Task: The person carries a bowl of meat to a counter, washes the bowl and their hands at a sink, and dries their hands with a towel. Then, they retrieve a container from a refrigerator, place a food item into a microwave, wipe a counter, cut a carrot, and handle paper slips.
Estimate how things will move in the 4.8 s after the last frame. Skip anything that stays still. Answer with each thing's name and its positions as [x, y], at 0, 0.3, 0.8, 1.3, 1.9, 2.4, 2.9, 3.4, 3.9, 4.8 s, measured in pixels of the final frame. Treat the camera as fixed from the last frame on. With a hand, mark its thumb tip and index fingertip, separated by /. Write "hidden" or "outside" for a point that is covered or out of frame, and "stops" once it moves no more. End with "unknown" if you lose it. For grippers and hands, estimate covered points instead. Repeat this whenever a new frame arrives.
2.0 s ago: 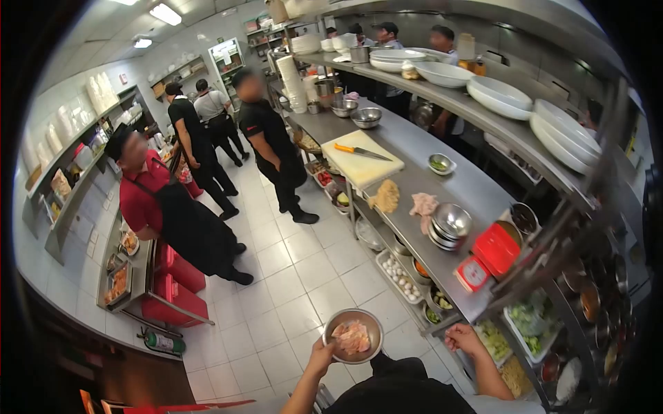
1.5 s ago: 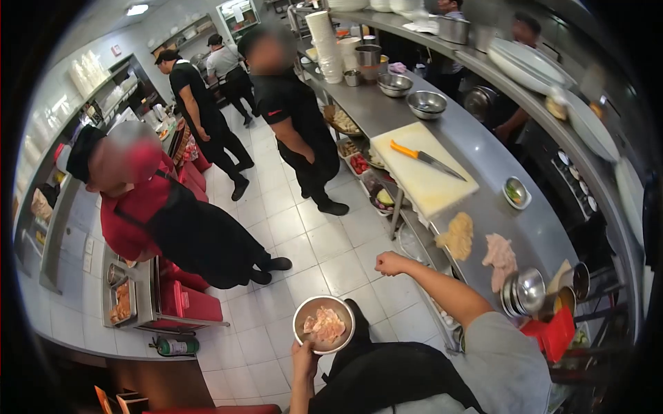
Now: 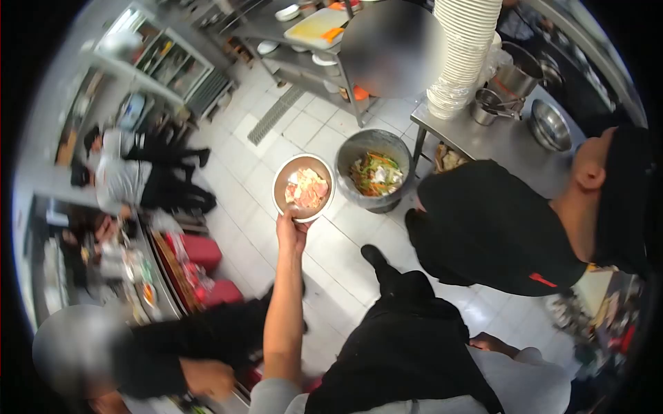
steel mixing bowl: [304, 187] [278, 150] [278, 43] [303, 18] hidden hidden hidden hidden hidden hidden
raw meat pieces: [306, 188] [281, 152] [278, 45] [303, 20] hidden hidden hidden hidden hidden hidden
white plate on a steel bowl: hidden [325, 59] [325, 59] [325, 59] [325, 59] [322, 53] [297, 47] [285, 49] [279, 51] [265, 43]
left hand: [296, 208]/[296, 198] [268, 167]/[273, 162] [268, 51]/[272, 50] [282, 28]/[286, 30] [310, 37]/[313, 38] [312, 37]/[316, 37] [287, 41]/[289, 40] [278, 51]/[279, 51] [271, 54]/[272, 54] [311, 51]/[313, 52]
right hand: [469, 340]/[471, 344] [413, 320]/[416, 323] [372, 247]/[371, 251] [323, 112]/[324, 117] [315, 59]/[315, 60] [313, 75]/[313, 76] [311, 79]/[311, 79] [309, 84]/[309, 85] [308, 85]/[307, 86] [303, 85]/[302, 87]

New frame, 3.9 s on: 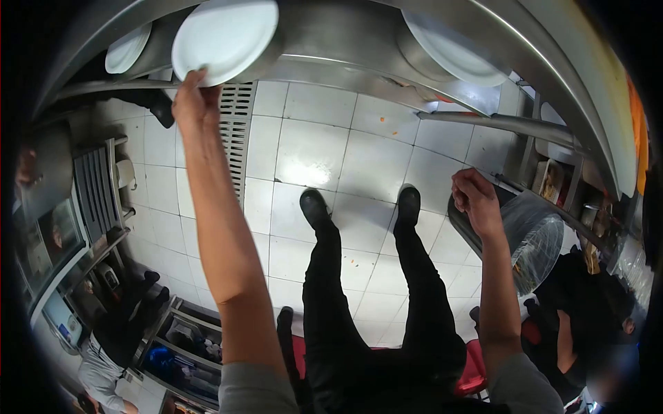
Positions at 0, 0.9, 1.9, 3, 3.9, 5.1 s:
steel mixing bowl: hidden hidden hidden [414, 155] [406, 159] [396, 139]
white plate on a steel bowl: [225, 39] [146, 42] stops
round white plate: [454, 52] [455, 66] hidden hidden hidden hidden
left hand: [200, 64]/[199, 60] [416, 32]/[403, 24] unknown
right hand: [460, 178]/[456, 177] [464, 197]/[459, 198] unknown

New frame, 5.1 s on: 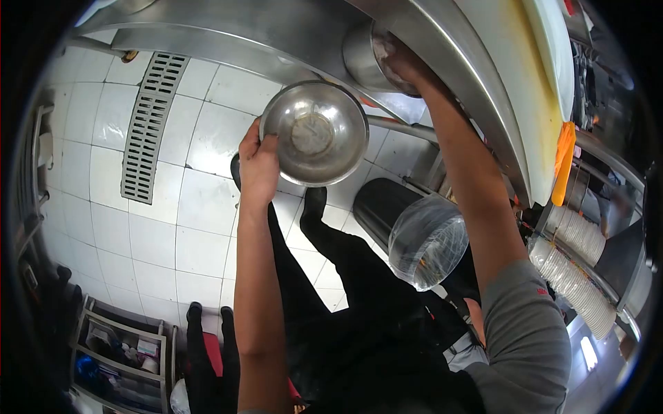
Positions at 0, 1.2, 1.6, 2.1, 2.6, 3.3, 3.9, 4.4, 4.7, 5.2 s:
steel mixing bowl: [314, 134] [347, 127] [414, 228] [537, 371] [553, 367] [580, 277] [621, 154] [585, 164] [582, 180] hidden
raw meat pieces: hidden hidden [404, 234] [537, 389] [551, 366] [579, 278] [620, 155] [585, 165] [582, 179] hidden
left hand: [272, 133]/[281, 115] [301, 116]/[309, 98] [343, 201]/[355, 179] [516, 297]/[525, 273] [550, 300]/[551, 289] [565, 226]/[565, 220] [604, 108]/[598, 101] [573, 153]/[570, 153] [587, 138]/[585, 137] [583, 248]/[581, 248]
right hand: [393, 18]/[401, 6] [451, 63]/[448, 42] [383, 231]/[385, 199] [498, 336]/[533, 316] [524, 317]/[549, 297] [562, 257]/[573, 244] [552, 244]/[550, 240] [535, 248]/[530, 246] [531, 254]/[526, 252] [507, 245]/[503, 242]

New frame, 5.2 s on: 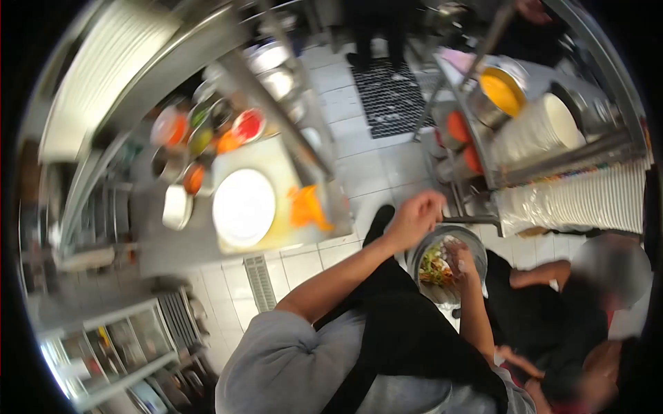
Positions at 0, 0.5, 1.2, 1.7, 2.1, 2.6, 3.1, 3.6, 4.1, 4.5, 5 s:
white plate on a steel bowl: hidden hidden hidden hidden hidden [191, 264] [214, 262] [233, 263] [260, 260] hidden hidden
round white plate: [245, 207] [241, 209] [239, 309] [277, 236] [292, 225] [293, 232] [293, 232] [293, 232] [293, 232] hidden hidden
left hand: [438, 204]/[443, 204] [228, 226]/[227, 232] [229, 317]/[228, 316] [267, 238]/[268, 238] [275, 220]/[273, 220] [193, 244]/[195, 242] [213, 267]/[213, 263] [225, 267]/[221, 260] [245, 242]/[244, 236] [264, 225]/[267, 220] [254, 360]/[259, 358]
right hand: [449, 239]/[447, 238] [389, 291]/[384, 275] [362, 300]/[360, 294] [363, 286]/[366, 283] [362, 286]/[365, 286] [343, 287]/[346, 289] [318, 288]/[324, 288] [320, 280]/[322, 282] [342, 281]/[343, 283] [348, 283]/[349, 285] [329, 308]/[329, 300]

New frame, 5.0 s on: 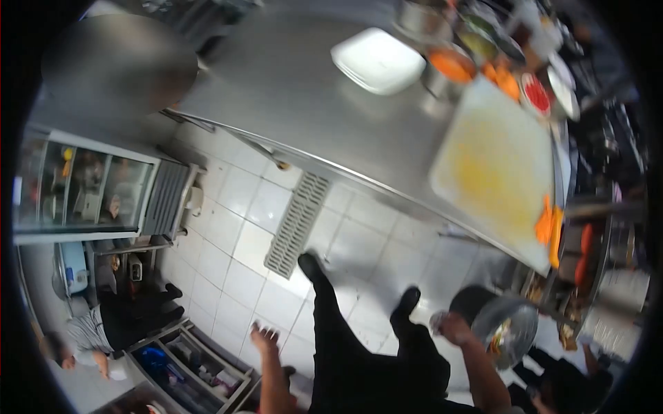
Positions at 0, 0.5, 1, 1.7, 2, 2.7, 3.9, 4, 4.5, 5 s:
steel bowl with yellowish residue: hidden [134, 64] [134, 64] [134, 64] [134, 64] [161, 25] [165, 14] [166, 12] [167, 17] [156, 24]
left hand: [253, 321]/[257, 321] [197, 202]/[202, 197] [166, 210]/[166, 220] [118, 106]/[123, 107] [128, 72]/[132, 77] [153, 31]/[155, 34] [160, 17]/[159, 19] [161, 15]/[160, 17] [160, 19]/[162, 21] [151, 28]/[145, 29]
right hand: [440, 328]/[431, 314] [258, 222]/[259, 225] [163, 106]/[161, 110] [145, 23]/[143, 25] [151, 10]/[150, 13] [162, 13]/[161, 14] [163, 2]/[164, 3] [163, 18]/[160, 19] [166, 20]/[162, 22] [159, 18]/[158, 21]

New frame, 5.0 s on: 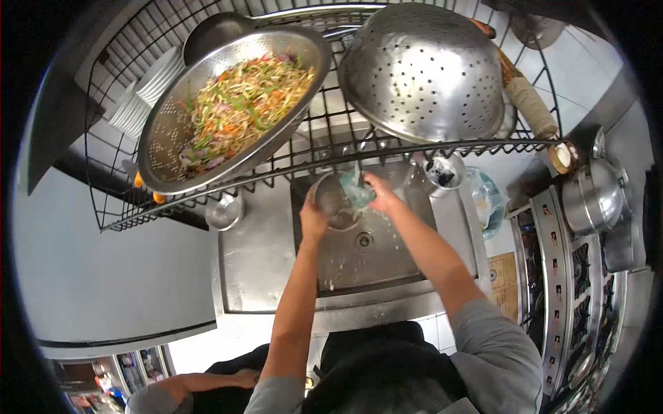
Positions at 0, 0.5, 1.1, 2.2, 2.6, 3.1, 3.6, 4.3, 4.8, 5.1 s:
steel bowl with yellowish residue: [338, 202] [309, 228] [352, 194] [351, 207] [368, 195] [377, 179] [359, 211] [361, 209] [376, 218] [373, 236]
small steel bowl: [224, 210] [224, 210] [224, 210] [224, 210] [224, 210] [224, 210] [224, 210] [226, 211] [349, 219] [367, 212]
left hand: [323, 202]/[316, 181] [287, 229]/[284, 212] [341, 191]/[341, 174] [344, 202]/[345, 189] [367, 182]/[369, 180] [369, 184]/[369, 182] [365, 164]/[367, 167] [227, 217]/[225, 220] [333, 205]/[327, 200] [351, 204]/[352, 198]
right hand: [360, 174]/[354, 171] [340, 167]/[338, 166] [351, 208]/[342, 199] [351, 182]/[352, 175] [378, 187]/[376, 177] [386, 169]/[386, 169] [364, 212]/[363, 206] [375, 200]/[376, 189] [381, 217]/[383, 204] [409, 201]/[410, 193]

